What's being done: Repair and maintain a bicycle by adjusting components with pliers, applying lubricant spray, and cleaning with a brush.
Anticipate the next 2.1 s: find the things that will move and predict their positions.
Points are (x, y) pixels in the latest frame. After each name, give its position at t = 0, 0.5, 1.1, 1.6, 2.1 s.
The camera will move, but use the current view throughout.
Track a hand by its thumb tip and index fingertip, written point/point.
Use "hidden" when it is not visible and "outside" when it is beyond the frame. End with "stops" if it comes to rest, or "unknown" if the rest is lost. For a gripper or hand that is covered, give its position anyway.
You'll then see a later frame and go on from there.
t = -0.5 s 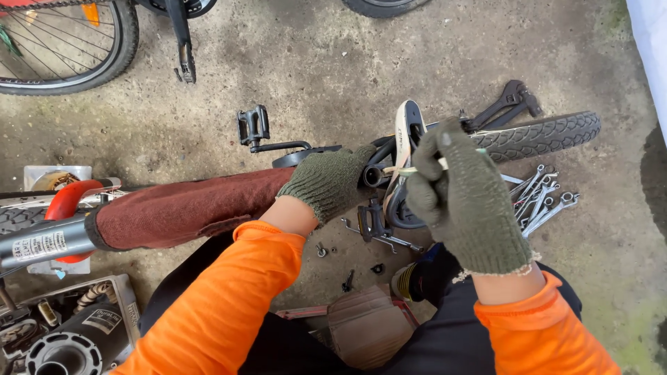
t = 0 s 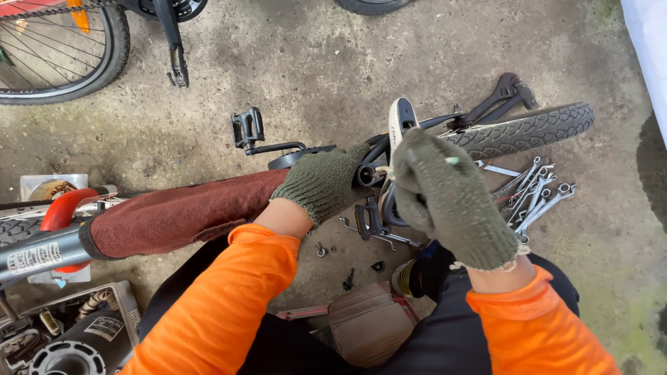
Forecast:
green and white toothbrush: (417, 166) (409, 173) (431, 183) (418, 163) (405, 154)
left hand: (371, 188)/(362, 153) (371, 186)/(368, 147) (376, 190)/(366, 145) (369, 186)/(339, 173) unknown
right hand: (408, 144)/(401, 174) (398, 163)/(387, 176) (429, 152)/(412, 188) (411, 141)/(399, 170) (393, 137)/(382, 164)

